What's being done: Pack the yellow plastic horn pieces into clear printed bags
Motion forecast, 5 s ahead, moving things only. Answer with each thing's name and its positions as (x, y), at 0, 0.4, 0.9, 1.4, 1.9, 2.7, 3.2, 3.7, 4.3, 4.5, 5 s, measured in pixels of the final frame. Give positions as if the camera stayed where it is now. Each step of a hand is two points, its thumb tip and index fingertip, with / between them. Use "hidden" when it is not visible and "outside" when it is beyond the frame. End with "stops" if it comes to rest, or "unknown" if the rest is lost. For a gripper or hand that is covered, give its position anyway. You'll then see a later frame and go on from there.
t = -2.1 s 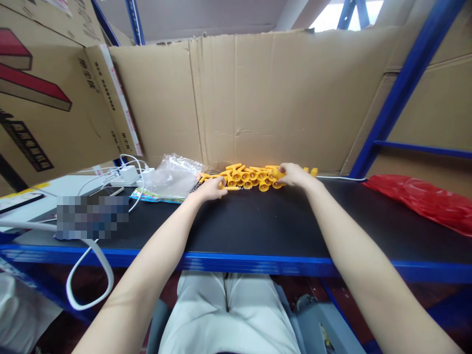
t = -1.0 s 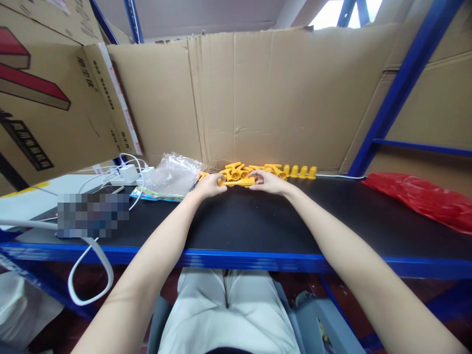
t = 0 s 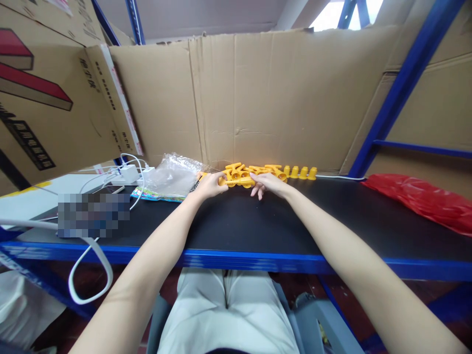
yellow plastic T-shaped handle: (227, 182) (227, 183) (227, 183) (228, 182) (227, 182) (227, 181) (228, 181) (231, 179) (231, 180) (231, 179) (264, 150)
yellow plastic horn cone: (247, 182) (247, 183) (247, 183) (247, 182) (247, 182) (246, 181) (246, 180) (251, 182) (251, 182) (252, 181) (283, 156)
left hand: (225, 187)/(226, 182) (225, 187)/(225, 183) (226, 187)/(226, 182) (226, 187)/(226, 182) (226, 187)/(226, 182) (226, 187)/(225, 181) (228, 186)/(227, 179) (230, 184)/(230, 175) (231, 184)/(230, 176) (232, 183)/(231, 175) (223, 180)/(225, 164)
right hand: (249, 173)/(251, 187) (248, 182)/(250, 182) (248, 182)/(250, 184) (249, 181)/(252, 187) (248, 177)/(253, 189) (249, 181)/(250, 182) (244, 182)/(247, 185) (245, 177)/(246, 180) (246, 177)/(246, 179) (246, 176)/(248, 179) (282, 151)/(283, 153)

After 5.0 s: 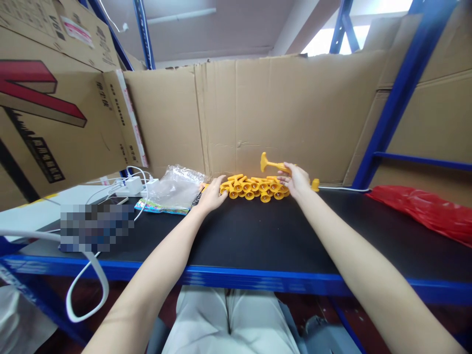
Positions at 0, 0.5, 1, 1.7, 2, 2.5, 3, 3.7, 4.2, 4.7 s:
yellow plastic T-shaped handle: (265, 162) (253, 167) (253, 178) stops
yellow plastic horn cone: (285, 168) (263, 173) (256, 183) stops
yellow plastic T-shaped handle: hidden hidden hidden hidden hidden hidden (212, 193) (212, 177) (218, 181) (221, 193)
yellow plastic horn cone: (288, 183) (288, 183) (288, 183) (288, 183) (288, 183) (288, 183) (292, 185) (295, 192) (298, 187) (270, 185)
left hand: (225, 192)/(227, 176) (215, 194)/(216, 190) (216, 198)/(220, 194) (220, 195)/(223, 192) (217, 196)/(222, 192) (218, 192)/(226, 189) (216, 181)/(219, 175) (217, 180)/(219, 178) (220, 189)/(224, 181) (224, 199)/(223, 193)
right hand: (283, 164)/(284, 166) (256, 174)/(262, 169) (253, 183)/(257, 174) (289, 173)/(287, 166) (315, 179)/(310, 173) (292, 188)/(286, 183) (293, 182)/(291, 182) (292, 192)/(297, 193) (295, 191)/(300, 189) (271, 189)/(269, 182)

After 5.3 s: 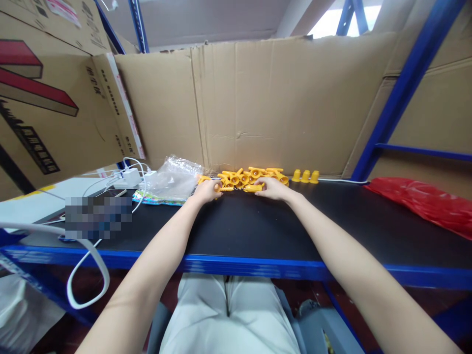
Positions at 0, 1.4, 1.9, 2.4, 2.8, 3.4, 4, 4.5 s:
right hand: (257, 194)/(255, 187) (247, 189)/(251, 188) (249, 181)/(251, 196) (248, 187)/(251, 192) (252, 177)/(252, 197) (250, 177)/(250, 195) (249, 179)/(252, 196) (248, 188)/(250, 189)

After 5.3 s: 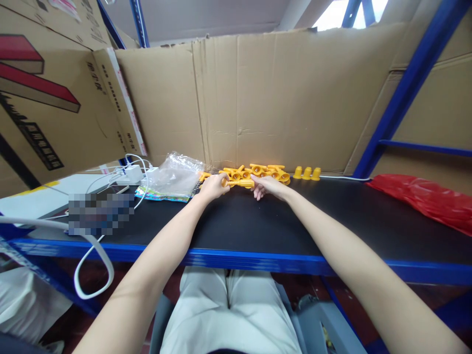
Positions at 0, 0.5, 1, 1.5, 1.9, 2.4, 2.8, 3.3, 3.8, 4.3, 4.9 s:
yellow plastic T-shaped handle: (228, 183) (228, 183) (228, 183) (247, 165) (264, 148) (261, 162) stops
yellow plastic horn cone: (247, 183) (246, 184) (246, 184) (270, 162) (275, 154) (267, 169) (266, 171) (270, 177) stops
left hand: (227, 187)/(228, 181) (227, 187)/(227, 181) (227, 187)/(228, 181) (227, 176)/(225, 164) (225, 178)/(227, 173) (225, 180)/(228, 175) (225, 181)/(228, 176) (226, 182)/(229, 180) stops
right hand: (250, 175)/(253, 190) (249, 184)/(249, 186) (249, 181)/(248, 186) (274, 154)/(272, 162) (270, 156)/(274, 152) (270, 175)/(267, 168) (270, 177)/(266, 169) (292, 156)/(291, 156) (302, 178)/(300, 164) (302, 162)/(307, 164) (291, 182)/(302, 184)

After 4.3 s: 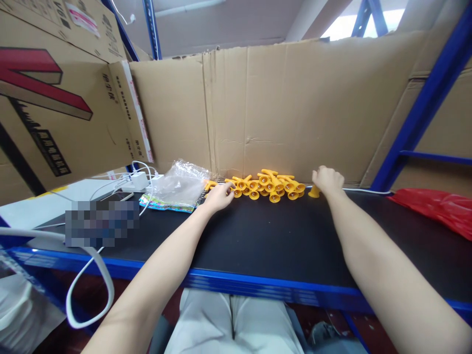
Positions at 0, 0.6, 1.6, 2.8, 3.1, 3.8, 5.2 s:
yellow plastic horn cone: (314, 191) (315, 190) (311, 202) (266, 199) (262, 201) (257, 196) (258, 197)
right hand: (313, 172)/(319, 174) (301, 193)/(313, 195) (296, 203)/(307, 196) (267, 205)/(268, 202) (262, 206)/(261, 201) (259, 199)/(250, 192) (262, 184)/(259, 202)

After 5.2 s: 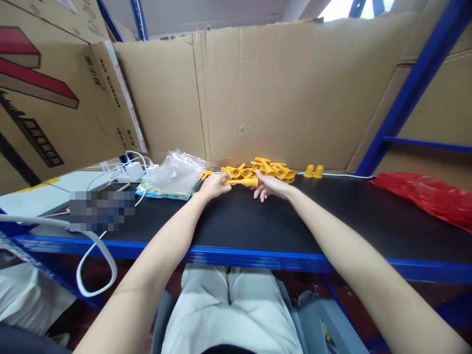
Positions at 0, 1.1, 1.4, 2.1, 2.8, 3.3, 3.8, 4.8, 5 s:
right hand: (256, 171)/(252, 188) (252, 171)/(253, 187) (251, 185)/(250, 175) (252, 186)/(250, 177) (251, 182)/(251, 184) (248, 185)/(249, 179) (248, 181)/(254, 185) (245, 180)/(247, 183) (246, 178)/(252, 186)

